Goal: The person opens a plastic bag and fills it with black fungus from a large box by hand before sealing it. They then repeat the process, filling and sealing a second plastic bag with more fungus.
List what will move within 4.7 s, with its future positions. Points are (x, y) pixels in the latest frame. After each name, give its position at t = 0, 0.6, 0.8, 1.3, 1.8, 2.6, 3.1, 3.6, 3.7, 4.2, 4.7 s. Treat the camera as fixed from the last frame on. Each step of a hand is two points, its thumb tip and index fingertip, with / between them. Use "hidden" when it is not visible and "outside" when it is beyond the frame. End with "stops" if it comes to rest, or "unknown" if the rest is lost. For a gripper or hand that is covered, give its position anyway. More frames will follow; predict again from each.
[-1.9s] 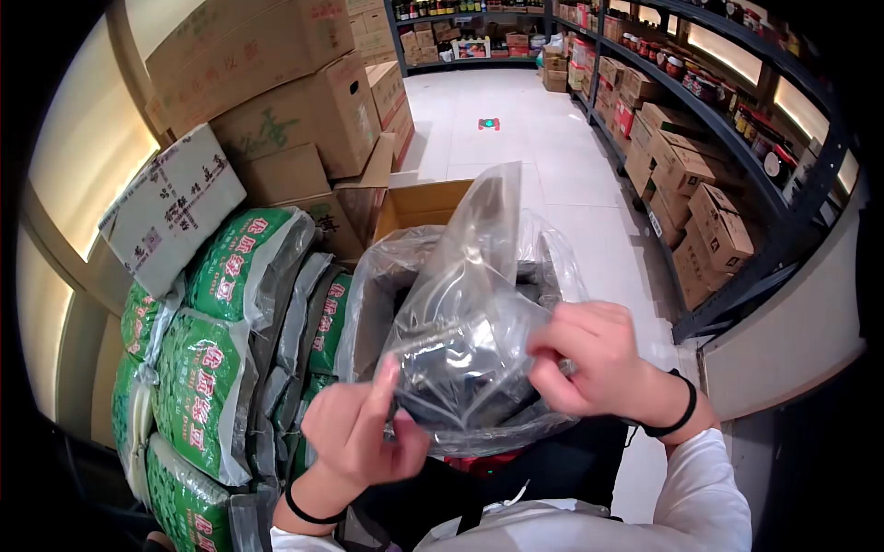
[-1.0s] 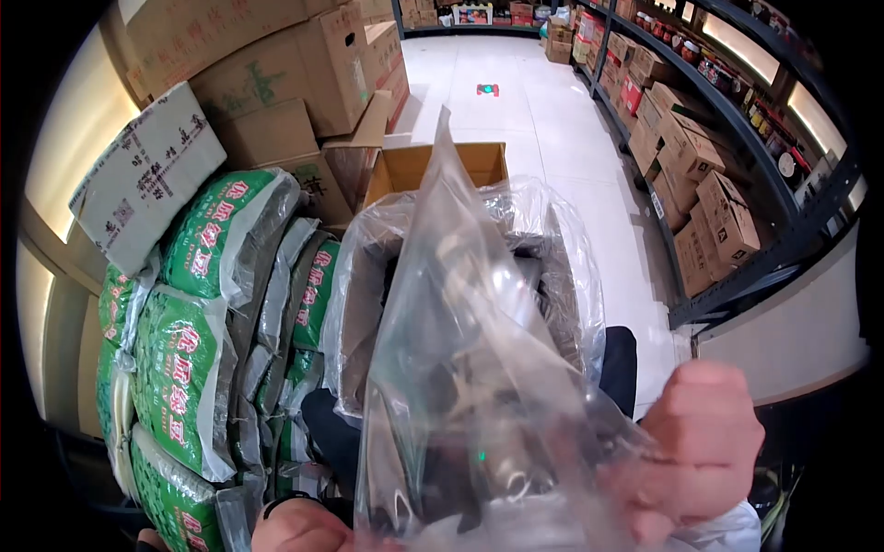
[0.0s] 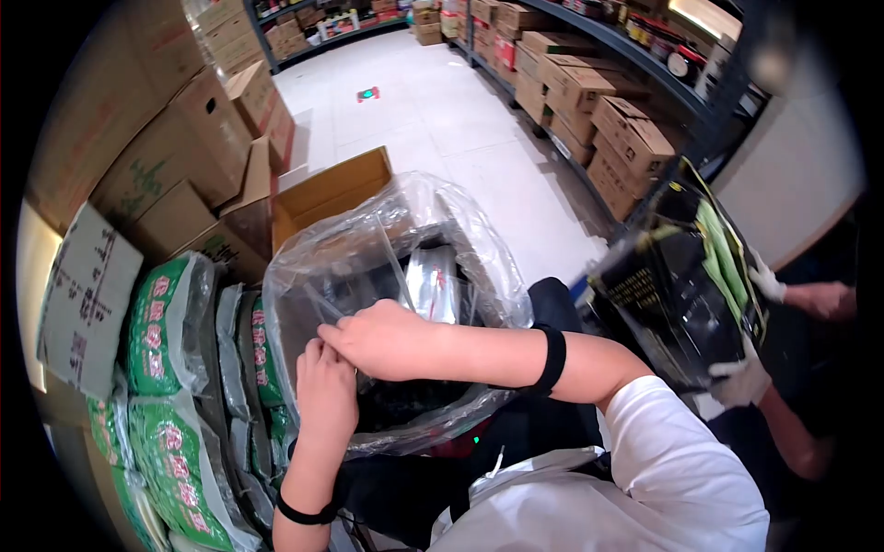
clear plastic zip bag: (352, 287) (355, 322) (339, 338) (342, 336) (364, 353) (413, 315) (376, 304) (383, 309) (391, 319) (379, 348) (392, 332)
left hand: (344, 370)/(347, 353) (386, 368)/(363, 342) (382, 380)/(350, 350) (370, 345)/(332, 310) (381, 394)/(376, 380) (436, 354)/(362, 262) (400, 341)/(348, 265) (376, 320)/(361, 283) (374, 317)/(368, 288) (379, 320)/(393, 314) (373, 313)/(384, 320)
right hand: (357, 352)/(337, 332) (375, 361)/(367, 349) (364, 366)/(338, 347) (379, 384)/(371, 377) (397, 353)/(364, 322) (415, 286)/(380, 287) (353, 268)/(335, 269) (396, 277)/(390, 285) (406, 286)/(404, 288) (394, 354)/(372, 344) (380, 338)/(384, 329)

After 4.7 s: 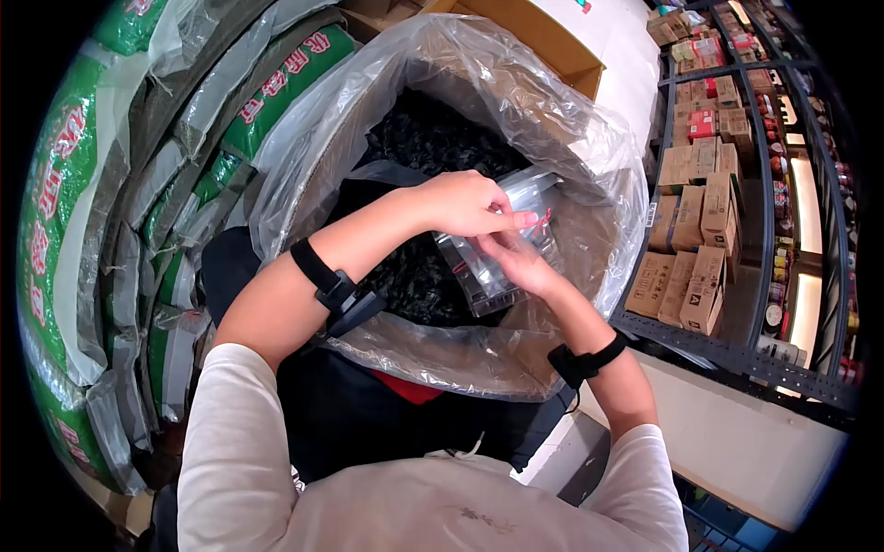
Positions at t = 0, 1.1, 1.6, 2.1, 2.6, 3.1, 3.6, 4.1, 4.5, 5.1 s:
clear plastic zip bag: (497, 241) (500, 177) (504, 183) (522, 175) (513, 180) (513, 184) (525, 200) (541, 201) (545, 206) (541, 180)
left hand: (528, 220)/(499, 219) (446, 108)/(431, 128) (459, 145)/(444, 149) (477, 101)/(465, 139) (470, 107)/(473, 124) (477, 121)/(471, 139) (483, 136)/(468, 153) (481, 148)/(481, 148) (492, 153)/(488, 158) (486, 121)/(495, 115)
right hand: (476, 230)/(472, 215) (598, 186)/(515, 179) (595, 182)/(534, 157) (626, 191)/(563, 155) (616, 191)/(558, 160) (602, 187)/(524, 172) unknown

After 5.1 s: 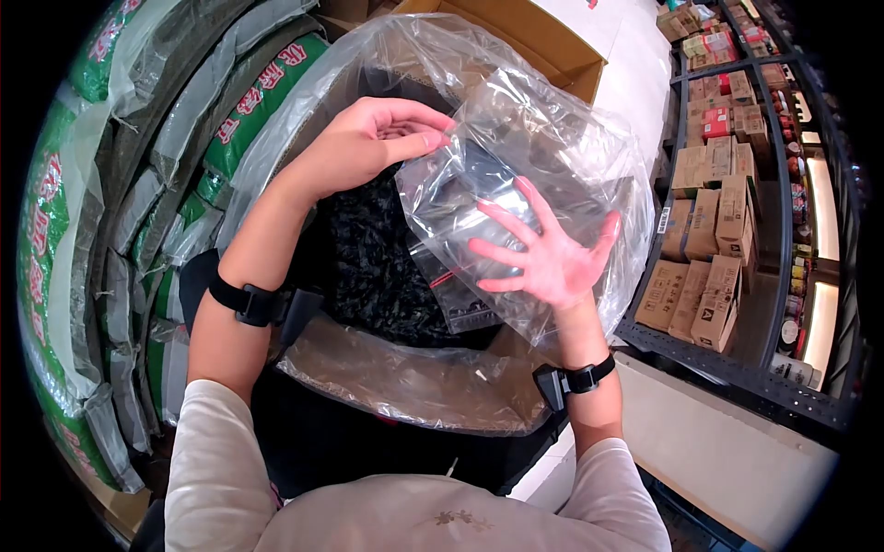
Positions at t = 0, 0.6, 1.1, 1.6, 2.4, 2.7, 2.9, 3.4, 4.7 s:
clear plastic zip bag: (511, 200) (503, 196) (492, 183) (497, 147) (543, 84) (533, 72) (539, 71) (532, 71) (554, 92)
stack of empty red-striped zip bags: (470, 265) (470, 265) (470, 265) (470, 265) (470, 265) (507, 239) (508, 229) (490, 229) (486, 247)
left hand: (438, 135)/(452, 126) (416, 164)/(404, 162) (392, 134)/(381, 136) (377, 75)/(378, 85) (331, 27)/(337, 31) (331, 27)/(337, 31) (335, 27)/(340, 31) (339, 29)/(346, 33) (347, 39)/(355, 42)

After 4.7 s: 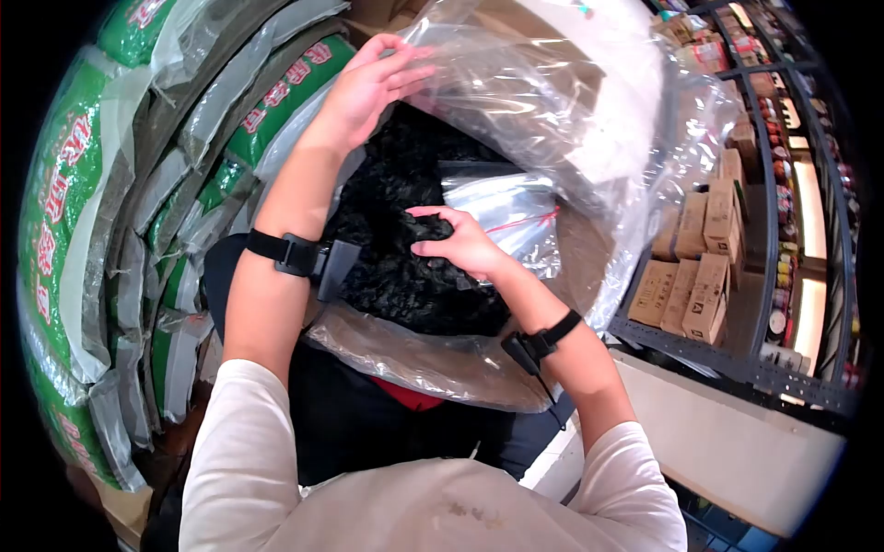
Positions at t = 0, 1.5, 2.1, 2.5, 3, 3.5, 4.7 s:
clear plastic zip bag: (573, 103) (544, 81) (530, 128) (513, 159) (519, 135) (525, 140) (452, 156)
handful of dried black fungus: (431, 230) (692, 273) (674, 293) (602, 290) (599, 285) (633, 285) (559, 280)
left hand: (404, 43)/(409, 46) (391, 32)/(393, 39) (425, 67)/(420, 68) (431, 86)/(421, 87) (421, 59)/(418, 62) (426, 67)/(422, 73) (506, 265)/(535, 212)
right hand: (414, 247)/(408, 213) (717, 265)/(690, 209) (696, 288)/(656, 238) (616, 270)/(579, 236) (612, 267)/(587, 235) (653, 271)/(633, 230) (568, 255)/(542, 225)

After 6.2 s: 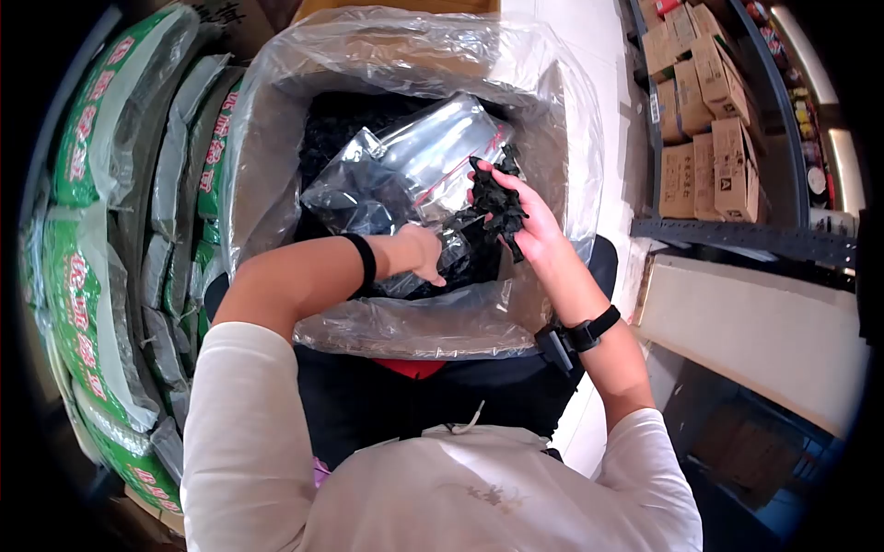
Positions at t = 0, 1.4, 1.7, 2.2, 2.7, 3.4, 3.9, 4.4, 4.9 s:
clear plastic zip bag: (380, 214) (354, 187) (354, 171) (360, 165) (369, 167) (383, 181) (376, 171) (375, 171) (385, 172)
handful of dried black fungus: (496, 204) (428, 192) (420, 200) (417, 190) (409, 183) (404, 179) (386, 165) stops
left hand: (443, 281)/(421, 253) (390, 181)/(399, 124) (391, 180)/(406, 124) (387, 169)/(402, 125) (379, 155)/(393, 123) (395, 175)/(411, 125) (377, 140)/(376, 108) (371, 138)/(375, 106) (380, 147)/(392, 98)
right hand: (498, 170)/(478, 161) (416, 168)/(411, 170) (403, 177)/(404, 183) (399, 164)/(393, 165) (415, 147)/(412, 144) (441, 118)/(408, 131) (403, 209)/(390, 158) (407, 173)/(408, 141) (425, 156)/(435, 138)

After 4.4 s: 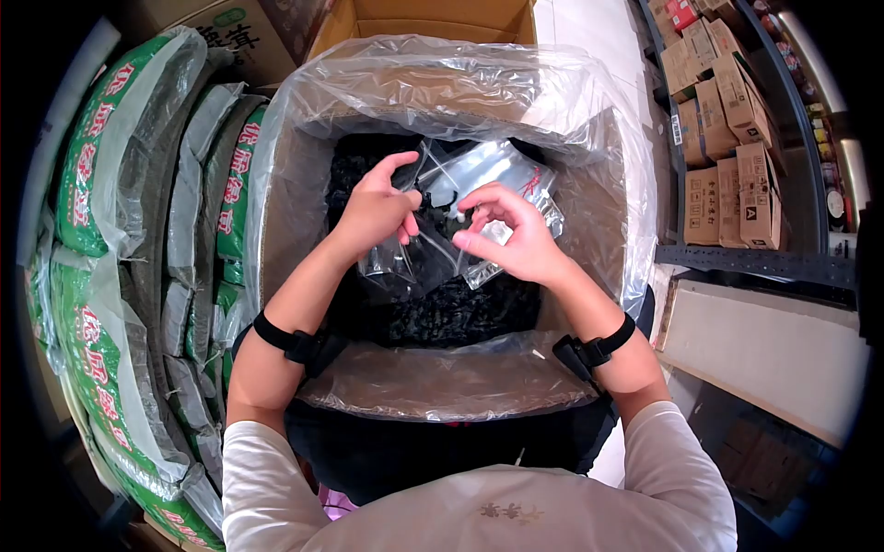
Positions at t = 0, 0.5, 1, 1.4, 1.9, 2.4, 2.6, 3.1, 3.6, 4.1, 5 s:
clear plastic zip bag: (421, 235) (430, 233) (428, 224) (448, 236) (476, 257) (481, 224) (514, 182) (539, 204) (547, 192) (562, 213) (539, 245)
handful of dried black fungus: (431, 225) (428, 222) (412, 204) (412, 239) (465, 278) (418, 221) (444, 183) (459, 202) (456, 192) (463, 205) (449, 221)
left hand: (415, 195)/(415, 154) (427, 209)/(436, 150) (384, 182)/(402, 154) (359, 134)/(380, 123) (395, 135)/(421, 149) (393, 149)/(392, 157) (388, 153)/(399, 171) (399, 161)/(408, 170) (394, 149)/(397, 157) (392, 150)/(403, 161) (406, 161)/(411, 178)
right hand: (461, 242)/(459, 204) (472, 214)/(480, 191) (493, 190)/(483, 176) (515, 185)/(494, 171) (545, 224)/(525, 209) (563, 185)/(544, 150) (624, 157)/(609, 120) (668, 182)/(658, 148) (689, 182)/(711, 187) (651, 254)/(666, 195) (553, 322)/(534, 245)

